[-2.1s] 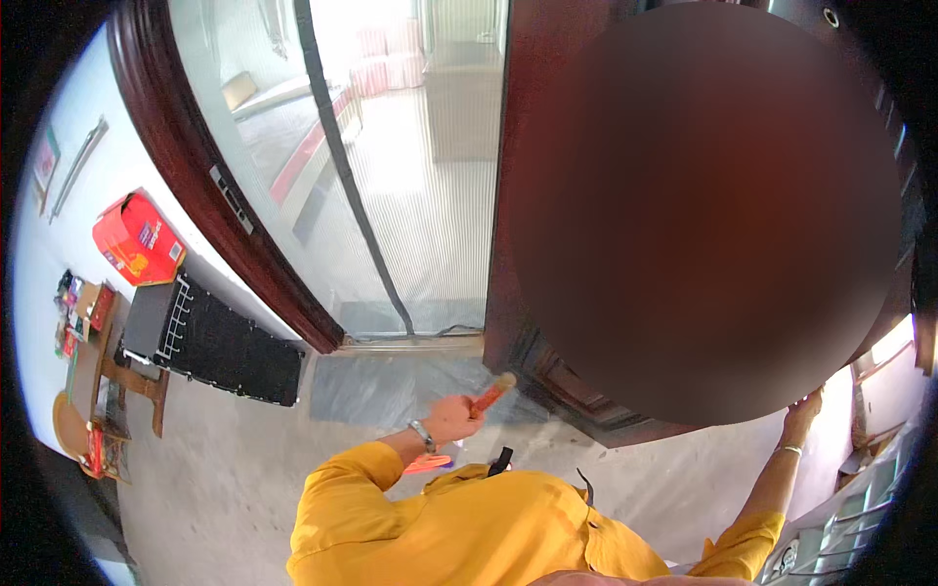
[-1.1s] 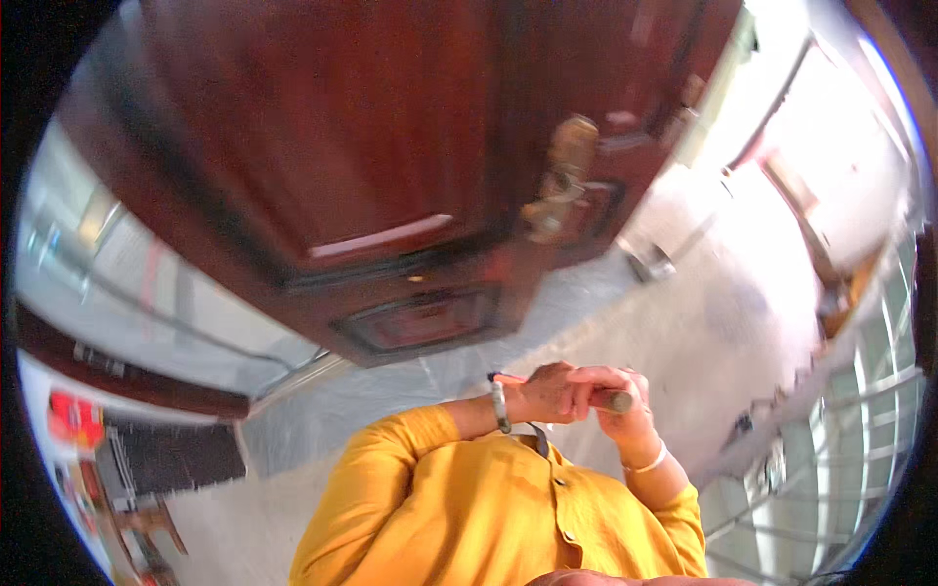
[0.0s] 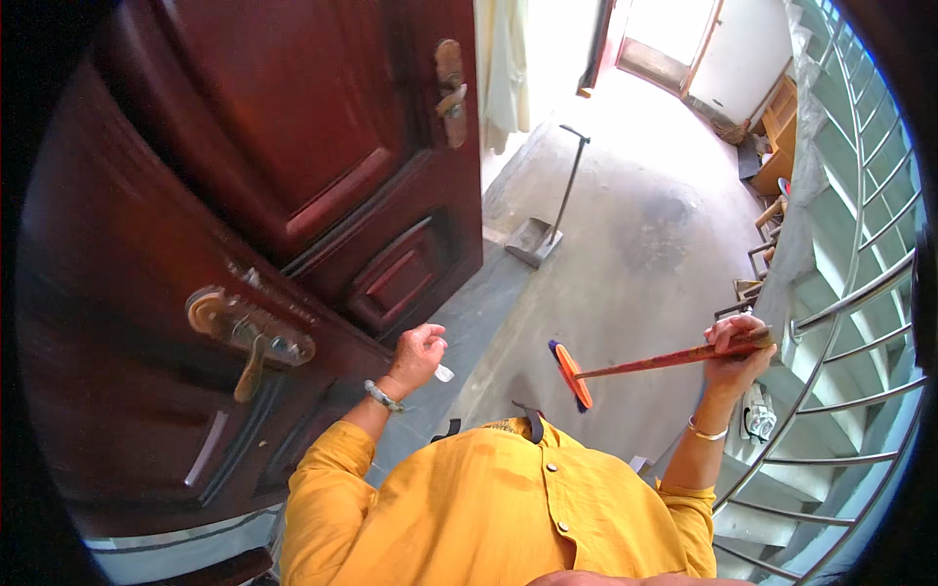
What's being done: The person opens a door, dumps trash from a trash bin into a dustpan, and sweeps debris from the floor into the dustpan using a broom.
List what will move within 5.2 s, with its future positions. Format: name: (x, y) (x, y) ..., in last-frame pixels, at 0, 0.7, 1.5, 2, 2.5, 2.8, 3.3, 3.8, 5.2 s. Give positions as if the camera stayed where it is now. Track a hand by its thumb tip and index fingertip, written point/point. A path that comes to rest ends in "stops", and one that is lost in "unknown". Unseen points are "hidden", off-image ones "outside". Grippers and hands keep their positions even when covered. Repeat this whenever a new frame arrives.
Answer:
orange broom with purple bristles: (645, 365) (693, 205) (665, 146) (634, 130) (599, 136) (592, 121) (580, 106) (580, 102) (600, 116)
dark red paneled door: (322, 146) (322, 146) (322, 146) (365, 72) (369, 66) (369, 42) (336, 59) (314, 133) (312, 272)
crumpled white tissue: (444, 374) (447, 157) (450, 155) (471, 129) (468, 142) (480, 142) (476, 169) (488, 226) (553, 274)
left hand: (442, 339)/(444, 327) (437, 127)/(416, 113) (422, 123)/(425, 132) (433, 106)/(442, 112) (434, 123)/(441, 125) (444, 116)/(454, 119) (429, 147)/(436, 143) (431, 214)/(439, 200) (531, 267)/(535, 267)
right hand: (780, 347)/(740, 317) (752, 162)/(742, 164) (667, 94)/(673, 103) (618, 77)/(623, 83) (574, 93)/(582, 99) (570, 85)/(576, 89) (555, 79)/(561, 82) (555, 75)/(563, 79) (576, 78)/(578, 81)

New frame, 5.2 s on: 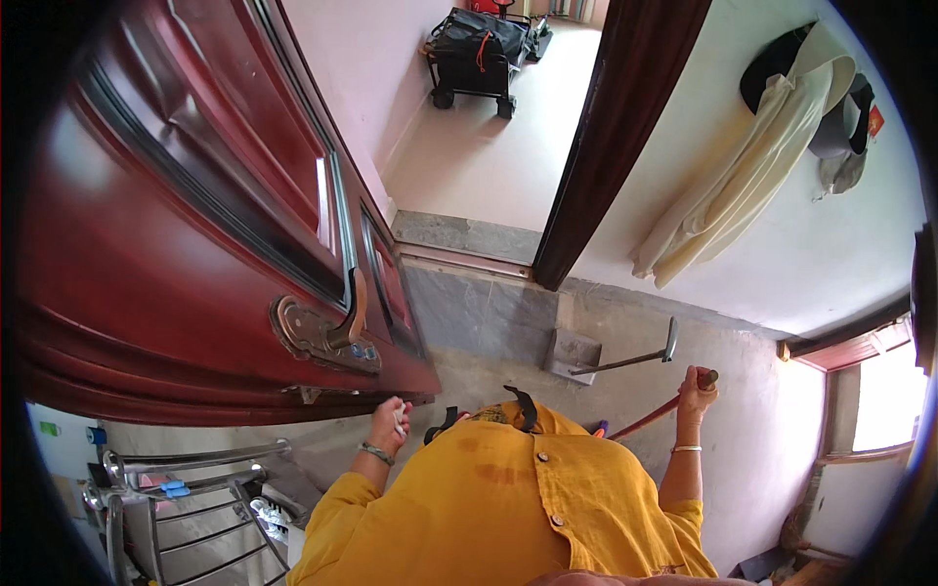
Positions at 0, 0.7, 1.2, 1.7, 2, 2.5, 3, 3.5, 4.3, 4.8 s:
orange broom with purple bristles: (646, 419) (646, 390) (644, 374) (637, 360) (607, 316) (510, 235) (500, 192) (519, 130) (523, 175) (532, 192)
gray long-handled dustpan: (577, 357) (577, 357) (606, 342) (590, 317) (557, 305) (456, 272) (445, 246) (450, 209) (436, 196) (451, 196)
crumpled white tissue: (400, 420) (357, 415) (339, 419) (339, 424) (356, 431) (393, 343) (447, 228) (416, 194) hidden hidden
left hand: (400, 399)/(403, 402) (353, 402)/(358, 401) (335, 405)/(339, 403) (329, 414)/(333, 409) (352, 420)/(355, 421) (486, 267)/(491, 265) (443, 189)/(455, 197) (421, 176)/(420, 181) (428, 170)/(426, 173) (436, 170)/(434, 173)
right hand: (692, 365)/(692, 369) (676, 345)/(688, 338) (662, 331)/(664, 319) (636, 327)/(633, 318) (603, 290)/(596, 278) (507, 241)/(497, 237) (496, 178)/(487, 173) (524, 136)/(522, 131) (534, 204)/(531, 202) (536, 209)/(536, 210)

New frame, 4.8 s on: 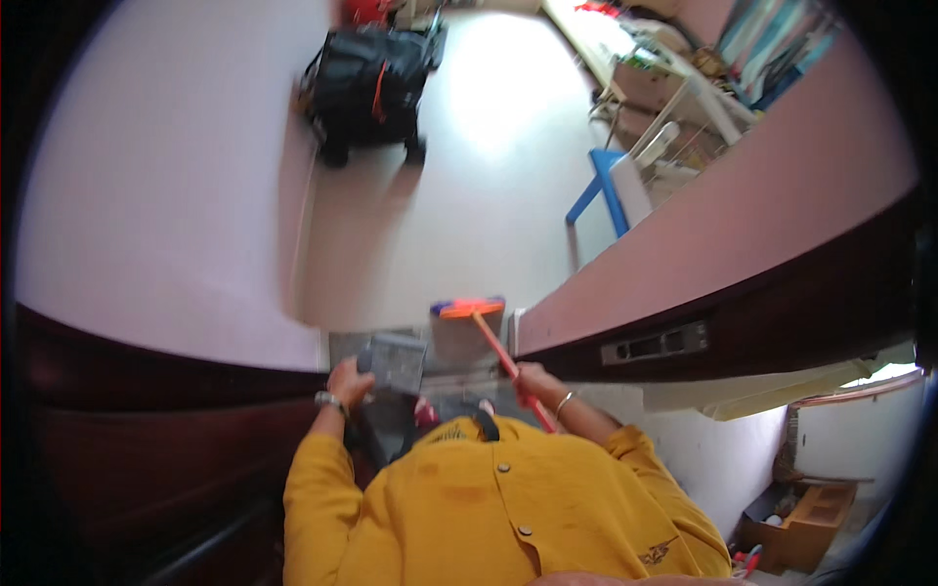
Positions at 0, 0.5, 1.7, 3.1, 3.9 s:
orange broom with purple bristles: (501, 353) (506, 324) (453, 334) (431, 355) (535, 258)
gray long-handled dustpan: (391, 365) (388, 365) (379, 359) (370, 339) (462, 205)
left hand: (371, 373)/(366, 367) (374, 375)/(364, 371) (363, 368)/(352, 367) (372, 349)/(363, 344) (431, 208)/(421, 206)
right hand: (514, 381)/(512, 379) (514, 341)/(511, 336) (483, 365)/(475, 355) (505, 404)/(497, 391) (538, 296)/(538, 288)

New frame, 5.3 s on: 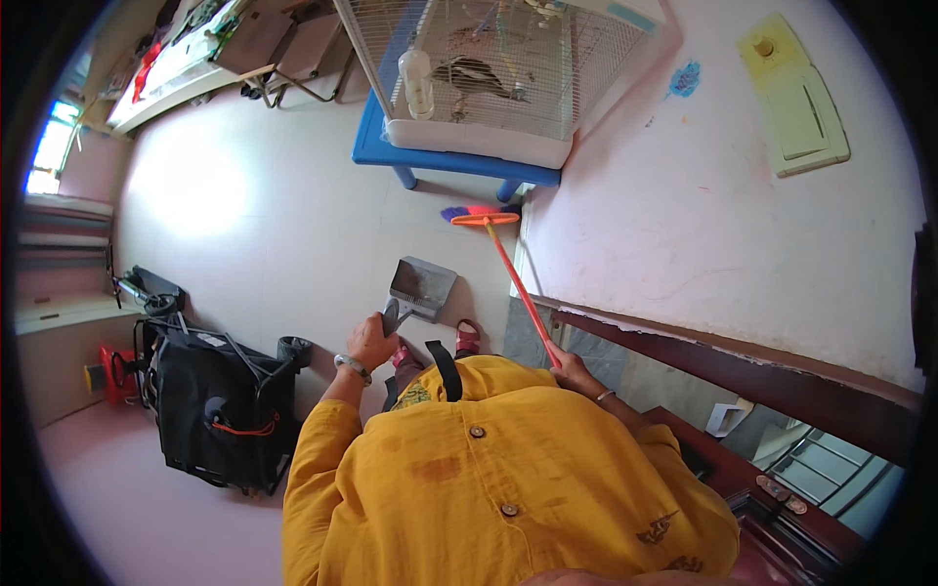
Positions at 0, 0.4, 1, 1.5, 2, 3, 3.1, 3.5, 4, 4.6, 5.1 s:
orange broom with purple bristles: (517, 283) (494, 249) (481, 271) (441, 318) (481, 287) (442, 289) (429, 288) (389, 271) (355, 259) (322, 208) (279, 180)
gray long-handled dustpan: (419, 290) (416, 286) (405, 286) (409, 285) (414, 290) (388, 297) (377, 299) (338, 299) (284, 300) (237, 261) (201, 229)
left hand: (394, 331)/(383, 325) (404, 315)/(390, 304) (411, 316)/(397, 312) (419, 309)/(405, 303) (407, 315)/(393, 314) (379, 326)/(367, 324) (374, 326)/(363, 324) (341, 327)/(333, 326) (292, 320)/(287, 325) (218, 280)/(219, 290) (187, 253)/(189, 263)
right hand: (558, 366)/(553, 337) (528, 327)/(526, 299) (510, 335)/(507, 307) (532, 417)/(522, 396) (539, 389)/(538, 376) (533, 367)/(529, 346) (522, 366)/(519, 343) (480, 347)/(478, 320) (443, 320)/(438, 300) (399, 255)/(395, 237) (333, 215)/(330, 197)

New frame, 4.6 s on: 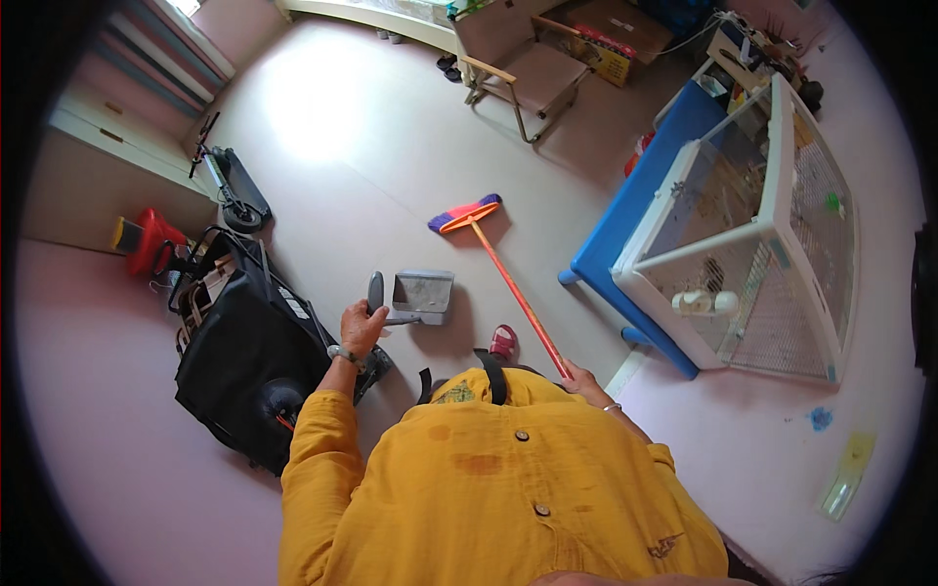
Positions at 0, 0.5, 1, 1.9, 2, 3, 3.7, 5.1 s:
orange broom with purple bristles: (510, 283) (483, 225) (447, 170) (454, 143) (454, 151) (533, 176) (567, 179) (591, 104)
gray long-handled dustpan: (419, 299) (389, 242) (392, 218) (406, 203) (407, 201) (416, 180) (451, 153) (459, 148)
left hand: (388, 306)/(377, 312) (349, 237)/(341, 246) (350, 192)/(344, 200) (378, 156)/(369, 163) (382, 154)/(374, 161) (376, 139)/(364, 145) (416, 104)/(407, 107) (574, 117)/(579, 116)
right hand: (564, 377)/(565, 356) (534, 312)/(533, 287) (487, 240)/(486, 227) (496, 200)/(494, 183) (502, 211)/(498, 194) (538, 262)/(543, 244) (552, 266)/(566, 246) (616, 139)/(610, 145)

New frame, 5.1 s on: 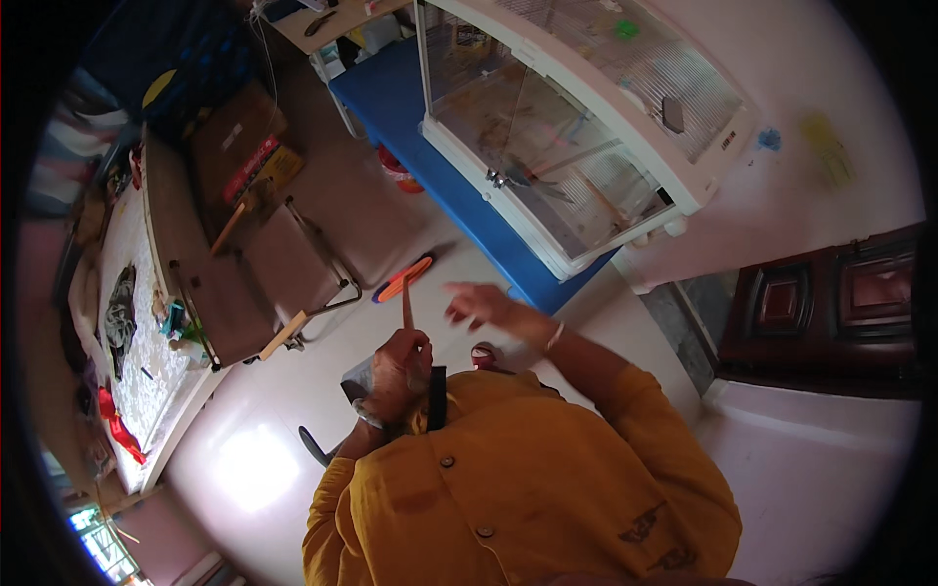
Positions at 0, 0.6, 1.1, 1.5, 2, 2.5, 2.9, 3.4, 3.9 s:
orange broom with purple bristles: (407, 315) (393, 310) (358, 293) (360, 275) (369, 264) (374, 279) (383, 278) (387, 300) (462, 310)
left hand: (428, 347)/(427, 340) (400, 346)/(399, 342) (351, 329)/(353, 325) (345, 309)/(347, 306) (363, 298)/(365, 295) (375, 325)/(377, 321) (403, 307)/(398, 290) (378, 330)/(377, 312) (328, 429)/(314, 430)
right hand: (459, 296)/(449, 287) (515, 214)/(518, 198) (495, 252)/(493, 251) (520, 235)/(526, 223) (475, 222)/(478, 210) (449, 146)/(450, 145) (396, 285)/(394, 292) (398, 304)/(401, 314) (526, 336)/(527, 333)

